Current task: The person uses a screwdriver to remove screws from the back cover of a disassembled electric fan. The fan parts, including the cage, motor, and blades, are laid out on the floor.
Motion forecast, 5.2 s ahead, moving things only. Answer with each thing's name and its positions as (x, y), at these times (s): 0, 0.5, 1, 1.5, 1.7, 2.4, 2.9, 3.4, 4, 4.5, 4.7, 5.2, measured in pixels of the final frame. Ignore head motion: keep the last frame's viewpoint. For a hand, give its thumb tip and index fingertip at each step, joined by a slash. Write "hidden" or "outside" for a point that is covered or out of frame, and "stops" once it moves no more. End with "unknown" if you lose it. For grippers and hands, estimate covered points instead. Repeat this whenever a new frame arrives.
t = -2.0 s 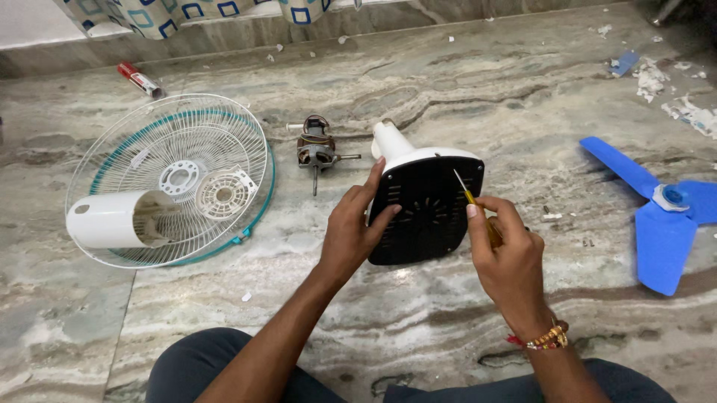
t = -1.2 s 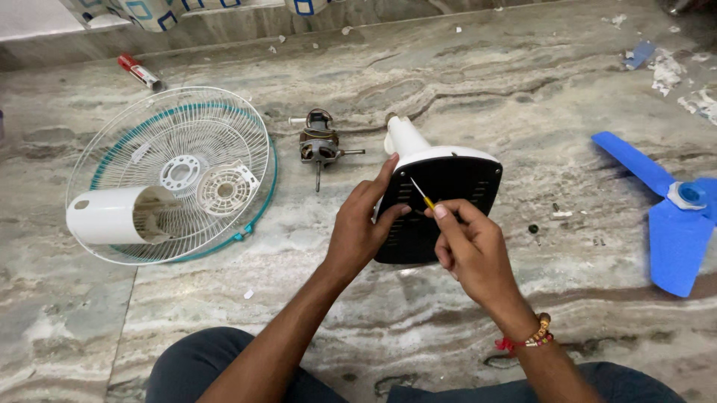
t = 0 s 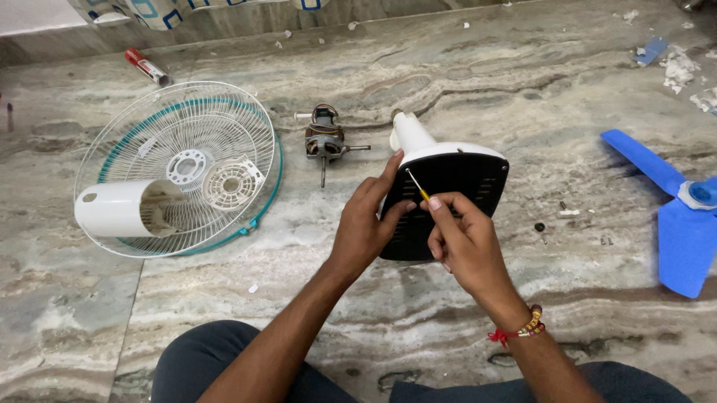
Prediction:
right hand: (434, 203)/(421, 212) (426, 206)/(434, 199) (433, 207)/(439, 199) (441, 199)/(423, 213) (443, 197)/(419, 215) (437, 199)/(420, 211) (430, 206)/(433, 204) (437, 198)/(418, 213) (428, 209)/(435, 199) (440, 199)/(424, 211) stops

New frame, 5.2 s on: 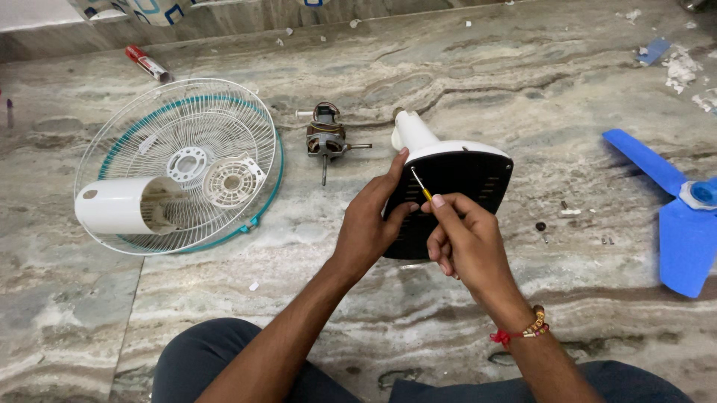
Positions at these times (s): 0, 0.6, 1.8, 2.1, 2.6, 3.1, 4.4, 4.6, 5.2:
right hand: (441, 199)/(424, 213) (440, 199)/(422, 213) (432, 203)/(420, 214) (426, 207)/(424, 206) (430, 210)/(434, 199) (432, 208)/(426, 209) (436, 205)/(422, 216) (437, 204)/(421, 217) (438, 204)/(420, 223)

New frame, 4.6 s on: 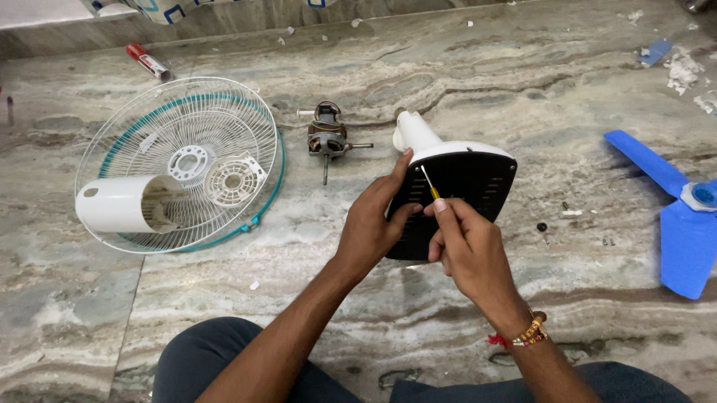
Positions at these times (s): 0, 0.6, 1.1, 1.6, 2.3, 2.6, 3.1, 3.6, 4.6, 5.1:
right hand: (440, 205)/(424, 217) (441, 204)/(423, 223) (440, 205)/(425, 228) (441, 203)/(423, 228) (436, 205)/(421, 226) (431, 207)/(434, 202) (435, 209)/(439, 192) (438, 204)/(426, 209) (440, 204)/(421, 223) (435, 207)/(434, 206)

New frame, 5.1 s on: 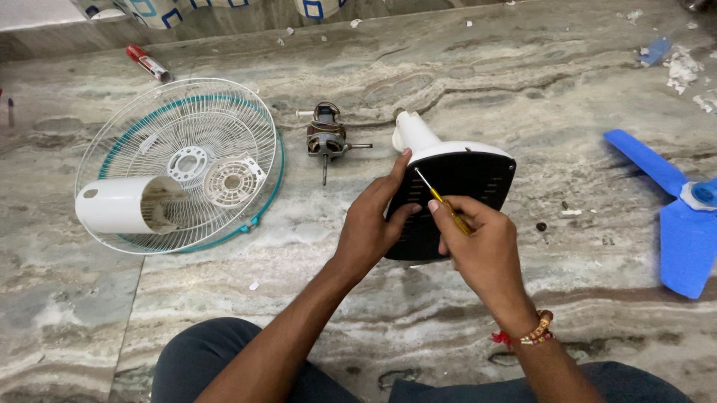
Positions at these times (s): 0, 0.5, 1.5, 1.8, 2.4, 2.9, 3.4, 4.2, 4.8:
right hand: (435, 207)/(433, 206) (440, 205)/(432, 212) (438, 210)/(445, 195) (437, 208)/(445, 195) (437, 208)/(428, 220) (435, 209)/(427, 216) (434, 212)/(442, 198) (445, 202)/(431, 219) (440, 206)/(424, 234)

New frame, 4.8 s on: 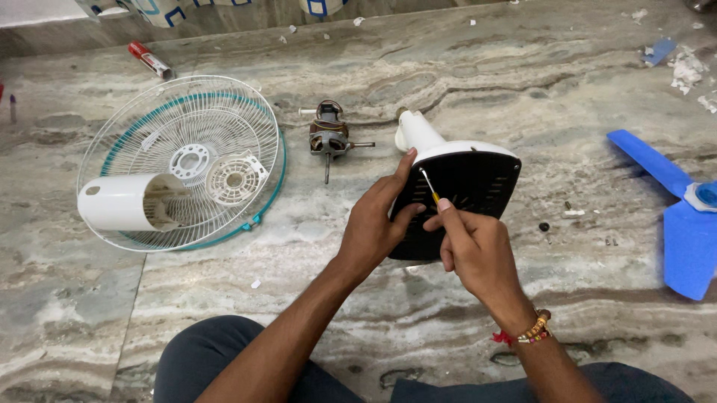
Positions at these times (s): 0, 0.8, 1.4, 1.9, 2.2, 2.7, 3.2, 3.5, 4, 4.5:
yellow-handled screwdriver: (438, 200) (436, 208) (439, 197) (451, 200) (449, 200) (447, 202) (447, 198) (448, 200) (450, 201) (459, 192)
right hand: (444, 204)/(427, 232) (442, 201)/(425, 241) (438, 203)/(433, 232) (443, 204)/(460, 198) (441, 202)/(455, 196) (443, 201)/(446, 207) (447, 200)/(446, 211) (442, 203)/(451, 205) (444, 205)/(458, 200) (456, 197)/(461, 197)

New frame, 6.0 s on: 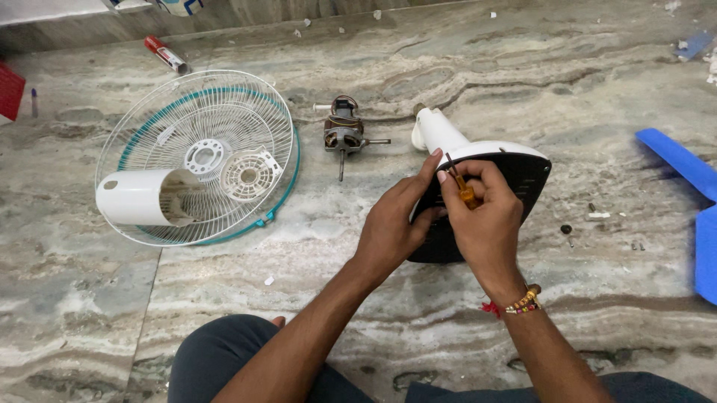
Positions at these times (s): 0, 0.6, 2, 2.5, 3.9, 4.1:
yellow-handled screwdriver: (460, 182) (461, 207) (470, 201) (468, 200) stops
right hand: (443, 174)/(454, 174) (448, 216)/(455, 212) (472, 207)/(470, 198) (469, 208)/(469, 197) (467, 212)/(461, 215) (468, 212)/(461, 215)

